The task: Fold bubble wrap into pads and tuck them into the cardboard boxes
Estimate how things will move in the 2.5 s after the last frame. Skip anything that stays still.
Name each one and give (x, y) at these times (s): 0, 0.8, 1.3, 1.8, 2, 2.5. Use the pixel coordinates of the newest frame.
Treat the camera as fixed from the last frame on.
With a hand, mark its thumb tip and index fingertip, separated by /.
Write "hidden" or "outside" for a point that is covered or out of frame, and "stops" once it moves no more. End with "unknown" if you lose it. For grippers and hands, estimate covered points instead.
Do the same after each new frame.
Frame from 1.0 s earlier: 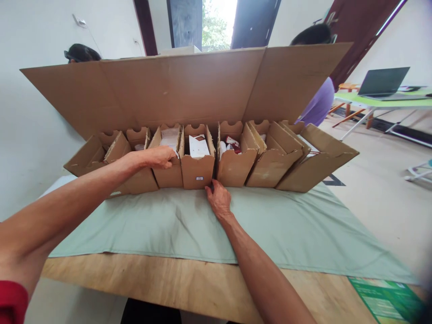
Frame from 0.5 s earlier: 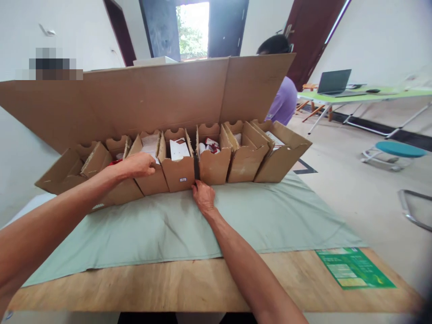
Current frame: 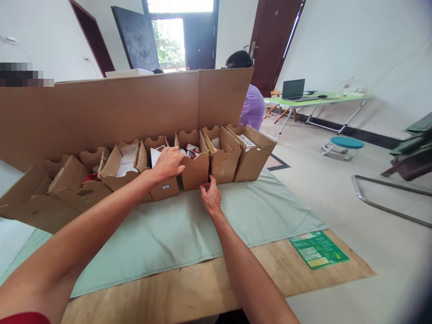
open brown cardboard box: (223, 157) (223, 157) (218, 163) (223, 168) stops
left hand: (181, 166)/(183, 162) (203, 162)/(206, 150) (210, 160)/(208, 161) (246, 161)/(247, 151) (243, 157)/(241, 158) (246, 163)/(247, 154)
right hand: (202, 186)/(208, 175) (234, 186)/(236, 177) (230, 190)/(230, 179) (255, 178)/(264, 169) (251, 182)/(257, 169) (250, 183)/(256, 170)

